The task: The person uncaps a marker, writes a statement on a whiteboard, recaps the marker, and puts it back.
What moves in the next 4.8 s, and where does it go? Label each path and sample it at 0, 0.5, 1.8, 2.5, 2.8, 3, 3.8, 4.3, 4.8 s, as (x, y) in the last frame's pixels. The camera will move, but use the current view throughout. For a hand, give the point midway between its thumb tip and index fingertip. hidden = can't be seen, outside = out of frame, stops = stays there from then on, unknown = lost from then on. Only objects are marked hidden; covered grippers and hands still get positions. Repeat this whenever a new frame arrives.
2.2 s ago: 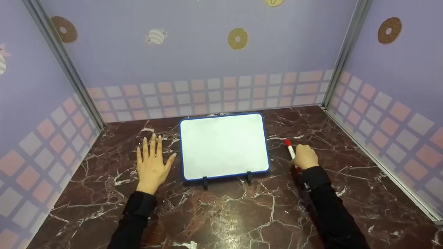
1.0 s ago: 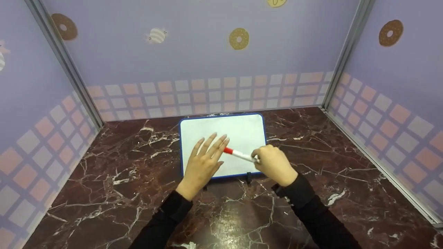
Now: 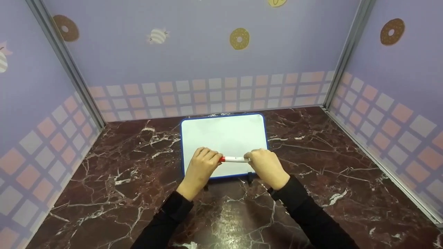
white marker with red end: (239, 160) (239, 158) (243, 152) (243, 153) (243, 155) (243, 154) (236, 163) (234, 167) (233, 155)
red marker cap: (221, 159) (221, 159) (169, 147) hidden hidden hidden (151, 174) stops
left hand: (220, 156) (220, 156) (168, 146) (149, 162) (149, 162) (152, 159) (223, 158) (226, 165) (220, 155)
right hand: (244, 158) (243, 155) (250, 150) (251, 151) (250, 152) (250, 152) (243, 160) (239, 163) (234, 152)

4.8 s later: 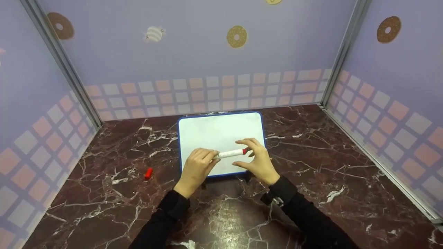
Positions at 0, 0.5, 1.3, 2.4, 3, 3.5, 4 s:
white marker with red end: (230, 154) (233, 157) (235, 152) (210, 145) (209, 149) stops
left hand: (217, 154) (222, 157) (177, 138) (177, 142) stops
right hand: (232, 150) (227, 154) (228, 147) (200, 140) (201, 145) stops

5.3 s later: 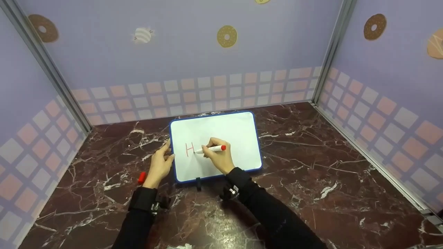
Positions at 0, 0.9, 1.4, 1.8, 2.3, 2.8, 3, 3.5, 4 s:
white marker with red end: (211, 149) (216, 148) (213, 149) (218, 148) (218, 142) (220, 146) (222, 149) (224, 140) (225, 144)
right hand: (203, 146) (208, 144) (205, 145) (211, 144) (210, 137) (212, 142) (215, 145) (216, 136) (217, 140)

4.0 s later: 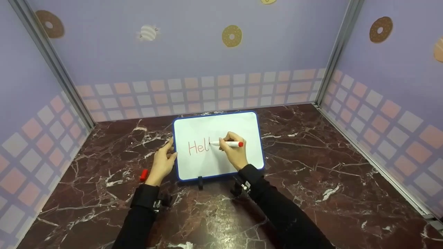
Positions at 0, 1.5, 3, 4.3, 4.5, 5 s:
white marker with red end: (228, 144) (234, 147) (247, 145) (253, 141) stops
right hand: (220, 139) (227, 143) (240, 141) (247, 137) stops

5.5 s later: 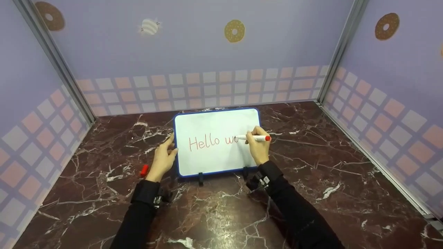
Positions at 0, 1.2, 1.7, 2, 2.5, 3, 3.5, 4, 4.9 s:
white marker with red end: (253, 138) (259, 140) (263, 137) (263, 135) (264, 138) (269, 139) (268, 137) (270, 139) (271, 136)
right hand: (248, 134) (254, 136) (258, 132) (257, 130) (258, 134) (264, 134) stops

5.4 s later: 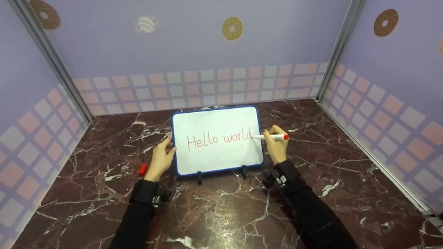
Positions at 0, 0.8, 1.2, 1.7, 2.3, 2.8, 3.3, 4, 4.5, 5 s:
white marker with red end: (271, 137) (272, 131) (272, 135) (273, 137) (273, 136) (288, 136) (297, 135) (286, 127) (256, 140) (251, 145)
red marker cap: (143, 169) (143, 169) (143, 169) (143, 169) (143, 169) hidden hidden (161, 137) (217, 148) (226, 151)
left hand: (172, 137) (172, 137) (171, 137) (171, 138) (172, 137) (165, 136) (145, 165) (160, 137) (212, 145) (223, 147)
right hand: (266, 132) (266, 126) (268, 130) (269, 132) (269, 132) (282, 129) (293, 129) (281, 120) (252, 134) (245, 140)

